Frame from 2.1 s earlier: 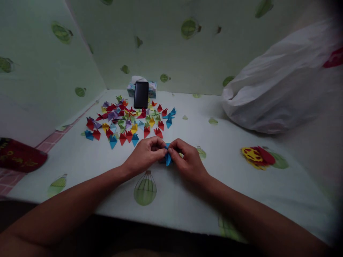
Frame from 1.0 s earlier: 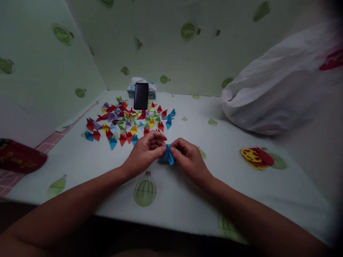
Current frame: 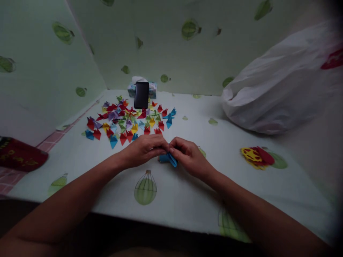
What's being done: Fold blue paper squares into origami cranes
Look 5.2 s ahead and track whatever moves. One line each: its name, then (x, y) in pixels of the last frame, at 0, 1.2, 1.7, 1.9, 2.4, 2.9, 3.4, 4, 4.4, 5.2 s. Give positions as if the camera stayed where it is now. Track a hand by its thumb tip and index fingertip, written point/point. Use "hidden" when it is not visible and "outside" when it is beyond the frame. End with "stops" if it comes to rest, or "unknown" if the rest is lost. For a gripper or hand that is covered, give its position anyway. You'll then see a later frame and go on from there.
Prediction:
left hand: (167, 152)/(168, 155) (172, 149)/(169, 148) (172, 150)/(168, 148) (172, 151)/(168, 149) (171, 148)/(169, 148) (172, 148)/(169, 149) (170, 147)/(167, 150) (170, 145)/(169, 147) (170, 144)/(169, 147) (170, 146)/(168, 149)

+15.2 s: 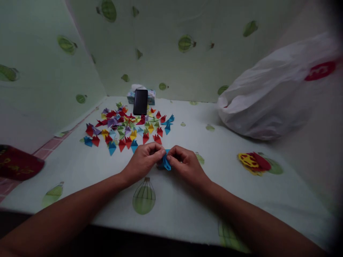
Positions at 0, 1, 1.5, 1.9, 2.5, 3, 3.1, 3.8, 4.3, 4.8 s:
folded blue origami paper: (166, 160) (164, 163) (165, 160) (171, 151) (161, 147) (164, 156) stops
left hand: (167, 151)/(165, 156) (166, 152)/(165, 157) (165, 151)/(166, 147) (171, 158)/(167, 146) (159, 148)/(161, 141) (163, 154)/(165, 143) (165, 152)/(164, 142) (165, 152)/(164, 147) (167, 153)/(165, 149) (168, 155)/(166, 154)
right hand: (168, 157)/(171, 162) (166, 157)/(169, 161) (168, 156)/(171, 160) (172, 152)/(177, 155) (173, 148)/(174, 157) (165, 153)/(167, 154) (165, 153)/(167, 154) (165, 155)/(168, 153) (165, 156)/(169, 154) (166, 157)/(170, 156)

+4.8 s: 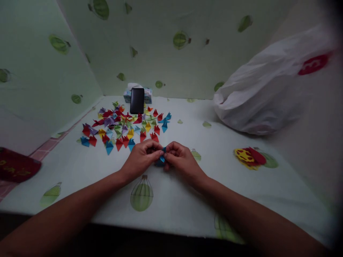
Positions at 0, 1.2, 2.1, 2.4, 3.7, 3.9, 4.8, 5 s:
folded blue origami paper: (162, 156) (161, 155) (163, 154) (162, 154) (163, 148) (163, 148) (164, 150) (166, 150)
left hand: (165, 152)/(163, 151) (166, 151)/(162, 153) (167, 159)/(164, 160) (165, 152)/(162, 153) (164, 151)/(161, 148) (162, 151)/(160, 149) (167, 153)/(164, 148) (168, 153)/(163, 156)
right hand: (162, 154)/(167, 154) (162, 152)/(167, 156) (162, 152)/(168, 159) (164, 146)/(169, 155) (162, 152)/(168, 152) (165, 152)/(167, 152) (165, 147)/(169, 153) (169, 143)/(170, 153)

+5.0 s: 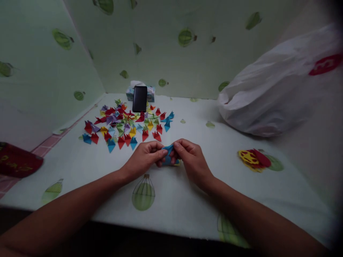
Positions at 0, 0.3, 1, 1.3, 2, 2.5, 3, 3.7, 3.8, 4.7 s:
left hand: (171, 153)/(166, 155) (171, 154)/(166, 156) (169, 147)/(166, 154) (171, 150)/(166, 155) (168, 151)/(167, 143) (169, 154)/(168, 145) (168, 151)/(163, 142) (170, 150)/(165, 148) (170, 149)/(166, 150) (173, 153)/(168, 155)
right hand: (172, 142)/(173, 153) (166, 148)/(169, 152) (168, 148)/(170, 153) (169, 145)/(171, 154) (170, 145)/(175, 153) (169, 146)/(173, 154) (168, 150)/(173, 157) (169, 145)/(173, 152) stops

